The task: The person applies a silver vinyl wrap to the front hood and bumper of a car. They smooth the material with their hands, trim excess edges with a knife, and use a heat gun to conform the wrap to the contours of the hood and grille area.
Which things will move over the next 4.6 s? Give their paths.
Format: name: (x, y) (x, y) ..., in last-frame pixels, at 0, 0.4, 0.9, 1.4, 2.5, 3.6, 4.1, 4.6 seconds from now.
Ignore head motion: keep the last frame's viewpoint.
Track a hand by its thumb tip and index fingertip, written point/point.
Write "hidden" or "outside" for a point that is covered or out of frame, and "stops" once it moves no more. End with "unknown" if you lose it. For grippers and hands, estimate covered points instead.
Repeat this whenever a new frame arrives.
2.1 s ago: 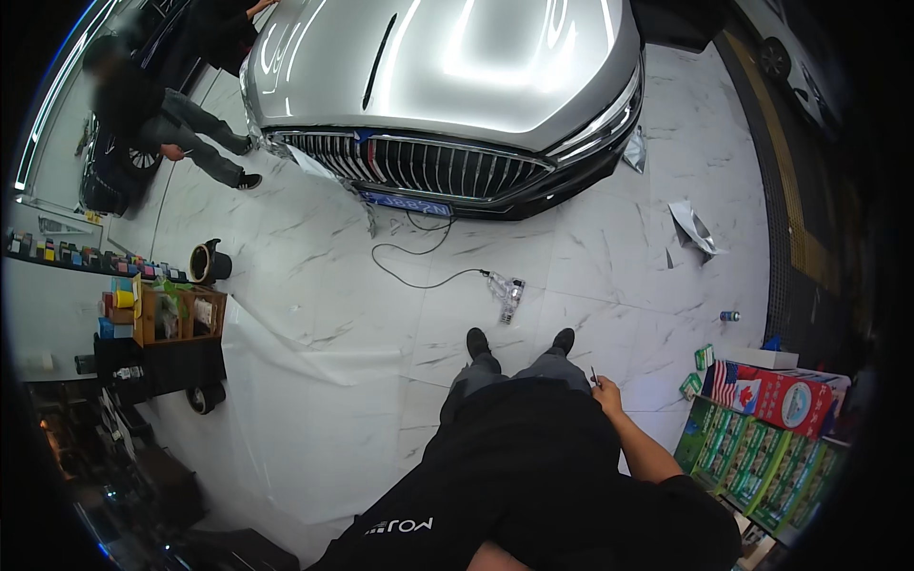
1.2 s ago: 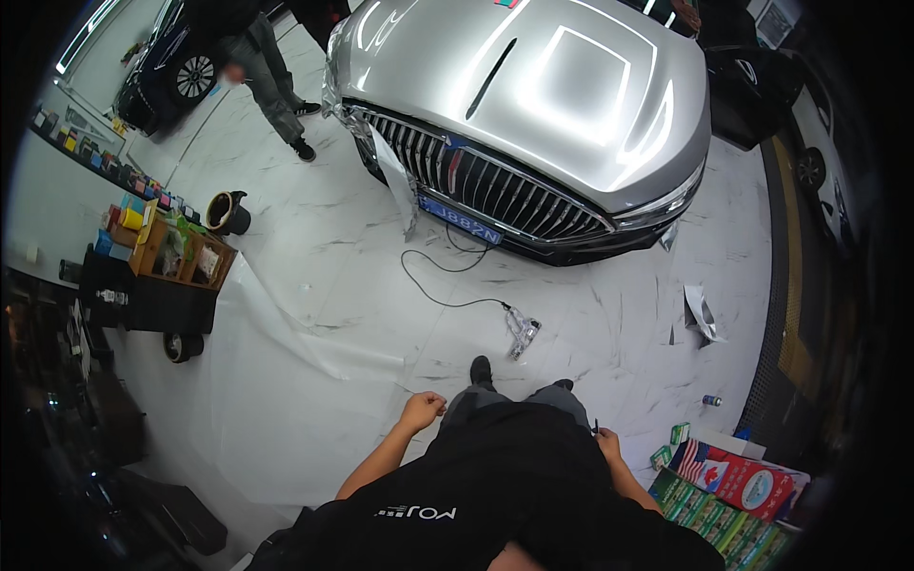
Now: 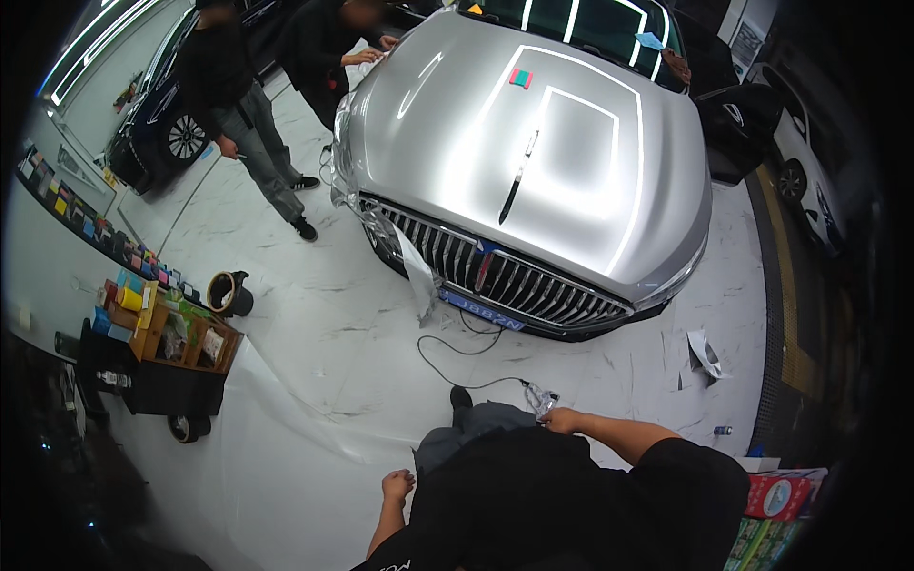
white and blue floral heat gun: (544, 403) (544, 403) (544, 403) (544, 403) (544, 403) (544, 403) (544, 403) (526, 416)
slim utility knife: (544, 418) (548, 462) (556, 514) (596, 526) hidden hidden hidden hidden
left hand: (406, 469)/(408, 470) (398, 446)/(400, 450) (413, 460)/(411, 461) (492, 451)/(489, 455) (640, 344)/(633, 340) (674, 261)/(680, 228) unknown
right hand: (541, 430)/(539, 424) (543, 474)/(536, 461) (553, 523)/(548, 508) (591, 539)/(593, 522) (646, 490)/(641, 493) (607, 412)/(605, 407) (546, 398)/(539, 396) (523, 406)/(519, 406)

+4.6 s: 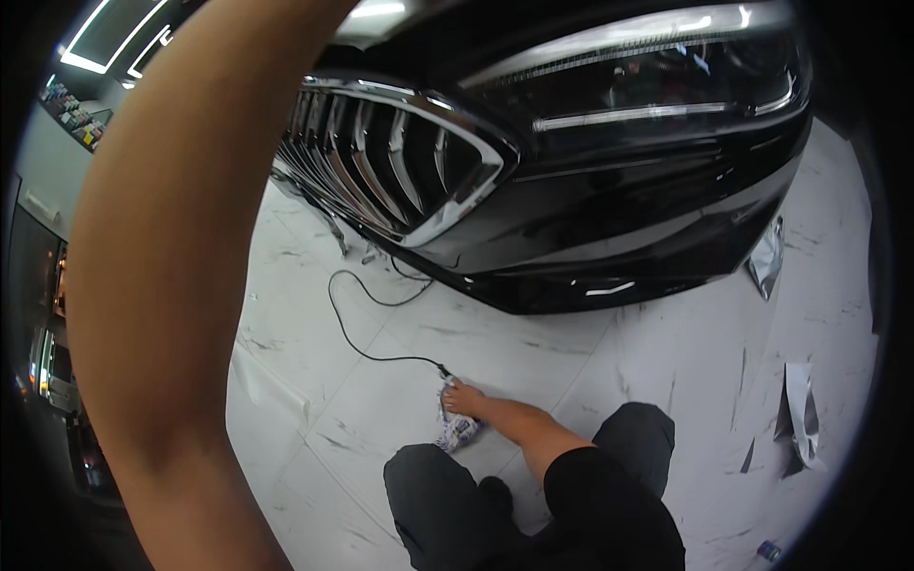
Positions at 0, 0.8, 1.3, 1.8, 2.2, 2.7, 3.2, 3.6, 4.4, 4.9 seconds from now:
white and blue floral heat gun: (457, 424) (607, 391) (657, 447) (633, 325) (625, 293) (658, 327) (650, 317) (646, 294) (645, 322) (597, 324)
left hand: outside (425, 50)/outside (410, 39)/outside (415, 46)/outside (408, 30)/outside (381, 57)/(408, 52) (398, 41)/(420, 47) (396, 40)/(416, 46) (350, 50)/(383, 47) (367, 14)/outside
right hand: (460, 407)/(457, 405) (609, 428)/(627, 405) (609, 502)/(621, 476) (569, 433)/(578, 383) (585, 401)/(573, 359) (620, 431)/(607, 394) (604, 427)/(597, 384) (586, 411)/(582, 365) (574, 426)/(585, 369) (550, 429)/(558, 374)

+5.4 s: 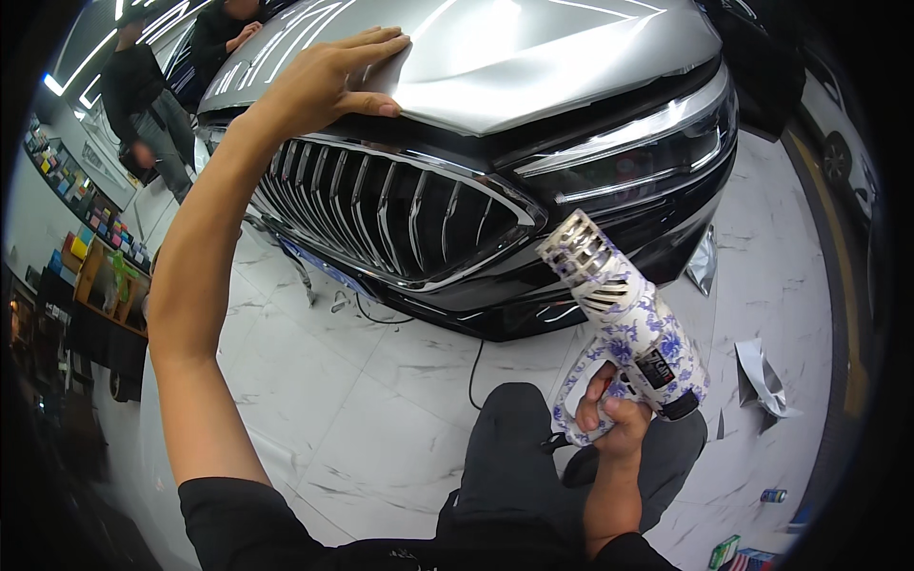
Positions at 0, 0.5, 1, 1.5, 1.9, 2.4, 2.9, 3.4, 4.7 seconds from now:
white and blue floral heat gun: (631, 321) (649, 352) (649, 359) (668, 342) (679, 343) (680, 338) (695, 356) (693, 362) (725, 351)
left hand: (392, 120)/(404, 41) (391, 116)/(404, 45) (453, 115)/(432, 28) (566, 101)/(498, 21) (571, 97)/(530, 21) (523, 106)/(520, 37) (577, 86)/(526, 25) (658, 60)/(599, 26) (668, 57)/(621, 9)
right hand: (609, 405)/(598, 373) (632, 429)/(622, 396) (630, 433)/(620, 406) (638, 418)/(632, 384) (648, 417)/(645, 382) (652, 410)/(645, 377) (680, 399)/(675, 385) (692, 373)/(688, 376) (719, 378)/(714, 380)

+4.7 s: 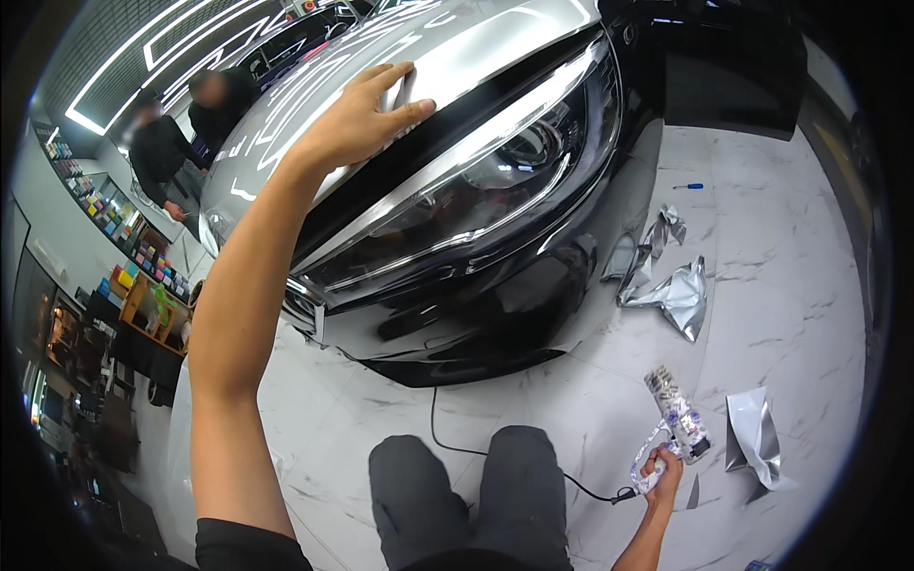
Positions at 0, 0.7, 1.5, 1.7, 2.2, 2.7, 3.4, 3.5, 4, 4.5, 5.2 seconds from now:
white and blue floral heat gun: (677, 417) (667, 239) (638, 341) (649, 364) (627, 363) (595, 370) (586, 342) (592, 351) (616, 393) (644, 435) (662, 443)
left hand: (432, 107)/(403, 70) (443, 101)/(399, 61) (413, 123)/(397, 70) (426, 109)/(402, 69) (423, 116)/(413, 70) (346, 168)/(356, 126) (378, 143)/(367, 105) (398, 128)/(386, 94) (418, 113)/(414, 87) (417, 112)/(400, 104) (397, 127)/(392, 114)
right hand: (664, 450)/(659, 450) (606, 333)/(613, 317) (609, 417)/(625, 378) (622, 433)/(631, 396) (605, 435)/(612, 397) (579, 439)/(578, 409) (561, 414)/(563, 389) (570, 422)/(572, 396) (598, 447)/(592, 433) (626, 479)/(622, 468) (641, 485)/(638, 476)

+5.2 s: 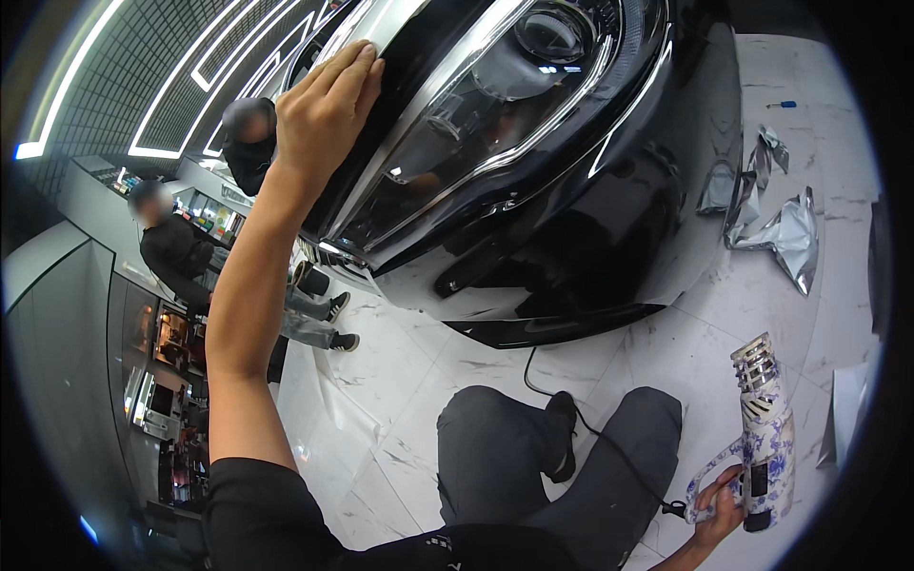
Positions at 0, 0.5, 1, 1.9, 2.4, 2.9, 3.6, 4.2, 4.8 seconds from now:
white and blue floral heat gun: (761, 435) (765, 435) (766, 432) (777, 433) (771, 425) (773, 438) (763, 447) (764, 447) (760, 454)
left hand: (383, 63)/(373, 52) (410, 36)/(371, 52) (361, 89)/(356, 76) (322, 147)/(316, 133) (335, 143)/(318, 138) (320, 183)/(303, 182) (335, 155)/(314, 163) (334, 156)/(310, 171) (321, 182)/(299, 192)
right hand: (727, 489)/(727, 475) (730, 488)/(731, 476) (731, 486)/(731, 474) (749, 478)/(748, 471) (744, 475)/(741, 470) (738, 485)/(745, 475) (735, 489)/(740, 481) (741, 492)/(742, 483) (736, 495)/(733, 490)

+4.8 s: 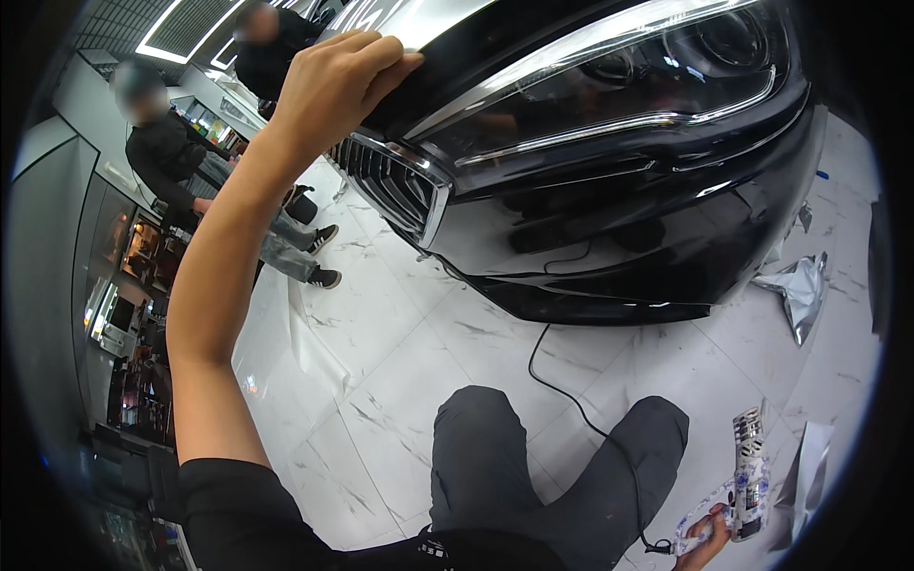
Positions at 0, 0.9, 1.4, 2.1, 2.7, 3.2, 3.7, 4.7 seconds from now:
white and blue floral heat gun: (747, 477) (750, 466) (750, 465) (670, 559) (554, 532) (489, 448) (336, 321) (296, 216)
left hand: (418, 63)/(381, 67) (433, 35)/(413, 45) (289, 93)/(286, 89) (360, 108)/(378, 29) (323, 93)/(333, 49) (327, 86)/(335, 49) (315, 88)/(323, 65) (307, 88)/(312, 59)
right hand: (720, 510)/(717, 505) (727, 504)/(721, 503) (740, 486)/(737, 481) outside/(649, 568) (474, 560)/(524, 536) (424, 494)/(461, 469) (307, 352)/(336, 341) (282, 238)/(302, 241)

